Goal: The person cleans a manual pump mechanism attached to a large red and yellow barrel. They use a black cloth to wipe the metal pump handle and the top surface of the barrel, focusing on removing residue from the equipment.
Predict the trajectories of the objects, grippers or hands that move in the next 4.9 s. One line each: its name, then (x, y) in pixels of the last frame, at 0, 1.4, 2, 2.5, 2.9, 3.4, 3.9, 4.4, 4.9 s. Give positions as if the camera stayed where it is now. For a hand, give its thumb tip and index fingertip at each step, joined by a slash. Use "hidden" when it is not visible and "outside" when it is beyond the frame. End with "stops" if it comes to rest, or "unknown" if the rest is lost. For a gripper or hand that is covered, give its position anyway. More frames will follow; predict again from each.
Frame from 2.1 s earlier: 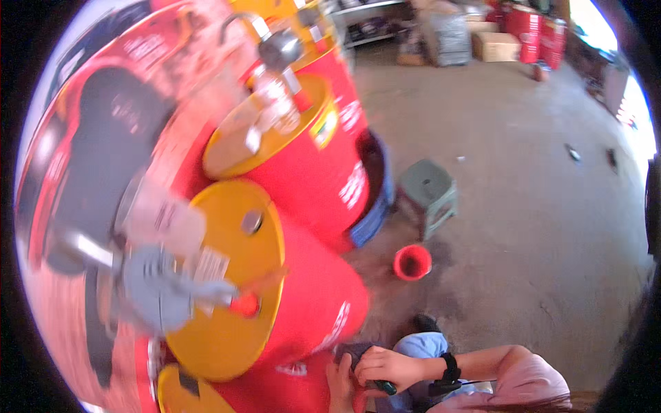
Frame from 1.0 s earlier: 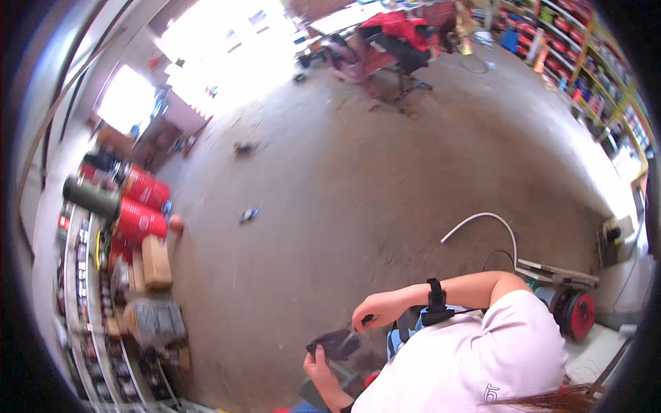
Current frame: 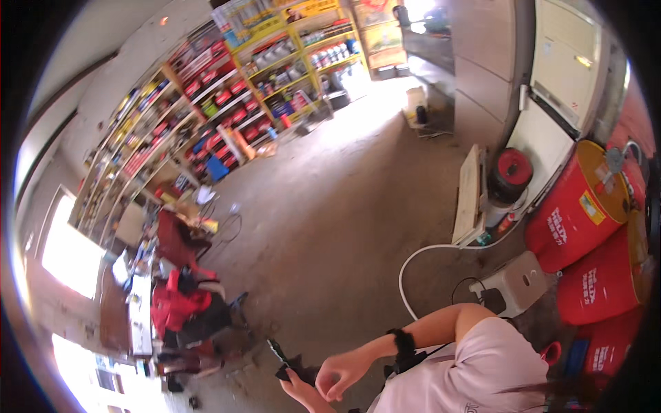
black cloth: (299, 372) (279, 156) (292, 114) (292, 92) (303, 78) (324, 60) (325, 59) (325, 53) (317, 56)
screwdriver with black and green handle: (279, 353) (285, 145) (301, 108) (294, 82) (315, 68) (329, 60) (329, 56) (332, 48) (323, 52)
left hand: (288, 369)/(292, 366) (277, 153)/(278, 155) (293, 111)/(294, 114) (292, 90)/(293, 92) (299, 77)/(303, 79) (321, 60)/(322, 60) (323, 59)/(327, 59) (320, 56)/(321, 58) (308, 60)/(308, 62)
right hand: (330, 400)/(334, 401) (248, 60)/(255, 73) (246, 51)/(253, 57) (286, 78)/(288, 75) (312, 71)/(313, 69) (325, 61)/(328, 61) (326, 57)/(328, 57) (330, 49)/(330, 49) (321, 52)/(322, 53)

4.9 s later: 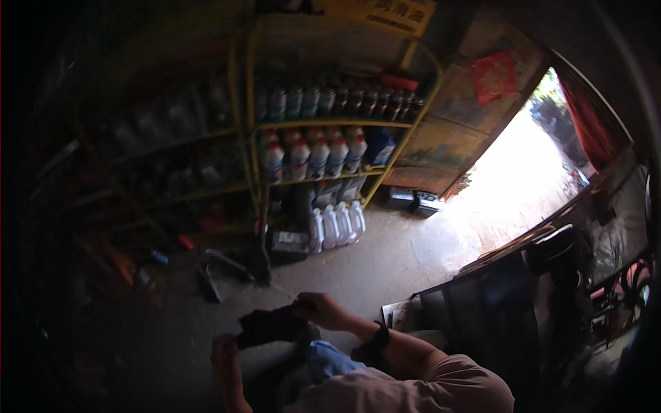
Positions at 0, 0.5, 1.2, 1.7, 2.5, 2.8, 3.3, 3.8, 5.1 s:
black cloth: (272, 326) outside hidden hidden hidden hidden hidden hidden hidden
screwdriver with black and green handle: (299, 303) outside hidden hidden hidden hidden hidden hidden hidden
left hand: (234, 346)/(231, 340) outside unknown
right hand: (295, 310)/(297, 305) outside unknown

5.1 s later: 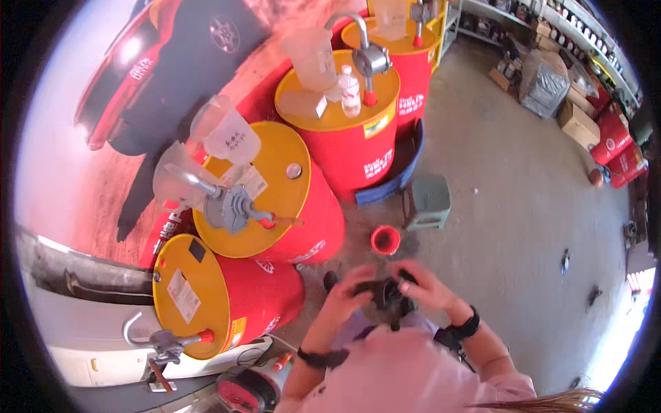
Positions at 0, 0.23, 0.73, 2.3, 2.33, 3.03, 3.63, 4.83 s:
black cloth: (382, 292) (344, 256) (320, 226) (291, 190) (291, 191) (282, 181) (281, 186) (281, 217)
screwdriver with black and green handle: (405, 276) (345, 250) (342, 215) hidden hidden hidden hidden hidden
left hand: (372, 303)/(374, 284) (345, 261)/(352, 241) (204, 240)/(207, 240) (266, 206)/(270, 190) stops
right hand: (395, 296)/(389, 276) (337, 270)/(343, 230) (332, 215)/(322, 209) (295, 207)/(291, 198) (296, 209)/(291, 199) (282, 205)/(282, 184) (289, 208)/(281, 192) (285, 219)/(284, 216)

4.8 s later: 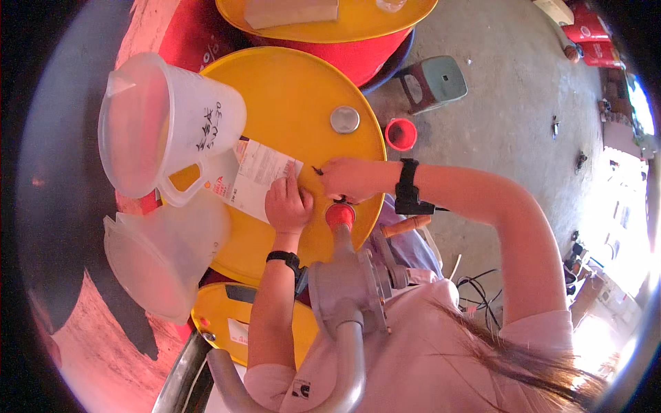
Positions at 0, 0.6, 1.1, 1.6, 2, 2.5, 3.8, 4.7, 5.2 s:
black cloth: (337, 194) (339, 196) (357, 194) (365, 148) (376, 186) (378, 179) hidden (385, 182) (461, 180)
right hand: (345, 196)/(340, 192) (348, 203)/(342, 196) (356, 185)/(356, 179) (380, 170)/(371, 161) (387, 184)/(380, 182) (383, 177)/(373, 176) (369, 159)/(366, 155) (391, 179)/(388, 173) (473, 179)/(469, 173)

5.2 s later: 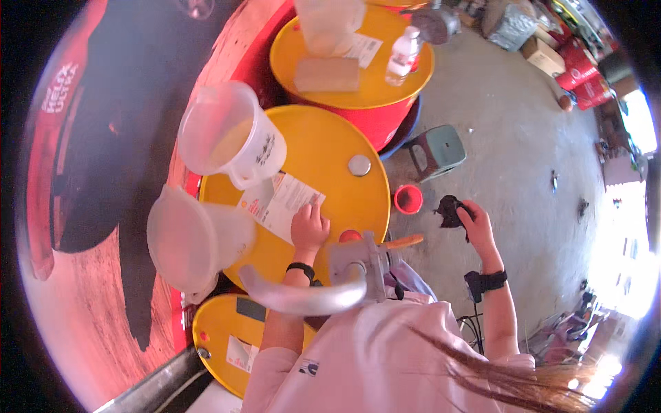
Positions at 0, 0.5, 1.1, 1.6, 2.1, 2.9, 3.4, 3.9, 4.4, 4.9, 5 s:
black cloth: (449, 212) (460, 250) (427, 276) (391, 334) (336, 351) (334, 347) (330, 355) (325, 351) (314, 339) stops
screwdriver with black and green handle: (465, 210) (478, 246) (434, 267) (391, 324) (330, 340) (325, 341) (325, 350) (318, 344) (309, 337) stops
left hand: (321, 217)/(318, 196) (312, 212)/(310, 199) (367, 308)/(353, 301) (384, 332)/(365, 319) (338, 362)/(331, 356) (316, 368)/(301, 378) (315, 377)/(310, 386) (317, 378)/(323, 381) (304, 370)/(291, 384) (300, 405)/outside (295, 408)/outside
right hand: (459, 209)/(456, 206) (479, 252)/(470, 236) (435, 282)/(421, 271) (395, 336)/(381, 329) (337, 345)/(325, 340) (341, 344)/(328, 346) (338, 352)/(331, 352) (330, 351)/(321, 349) (315, 344)/(307, 337) stops

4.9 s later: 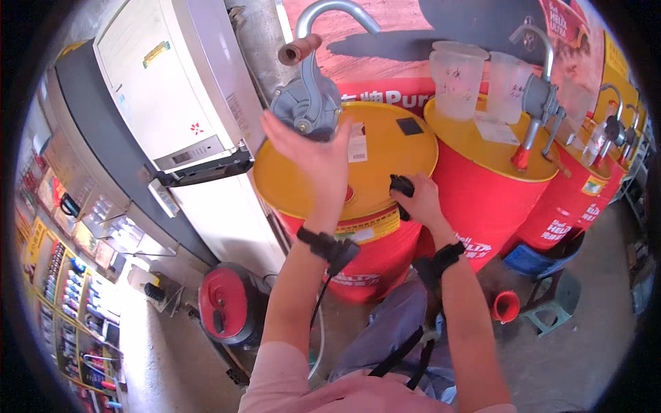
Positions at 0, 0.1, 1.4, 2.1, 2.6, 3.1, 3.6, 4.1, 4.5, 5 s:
black cloth: (401, 191) (398, 191) (372, 173) (346, 181) (363, 239) (382, 199) (346, 173) (355, 163) (359, 159) (358, 166)
screwdriver with black and green handle: (403, 184) (402, 184) (387, 165) stops
left hand: (343, 123)/(266, 117) (339, 116)/(265, 104) (331, 194)/(325, 173) (306, 188)/(316, 174) (288, 180)/(304, 171) (303, 178)/(312, 176) (307, 179)/(313, 181) stops
right hand: (394, 193)/(402, 181) (392, 195)/(400, 183) (379, 177)/(381, 166) (332, 195)/(339, 176) (367, 237)/(365, 222) (375, 200)/(380, 192) (333, 180)/(347, 164) (338, 171)/(342, 168) (349, 168)/(350, 157) (342, 173)/(352, 156)

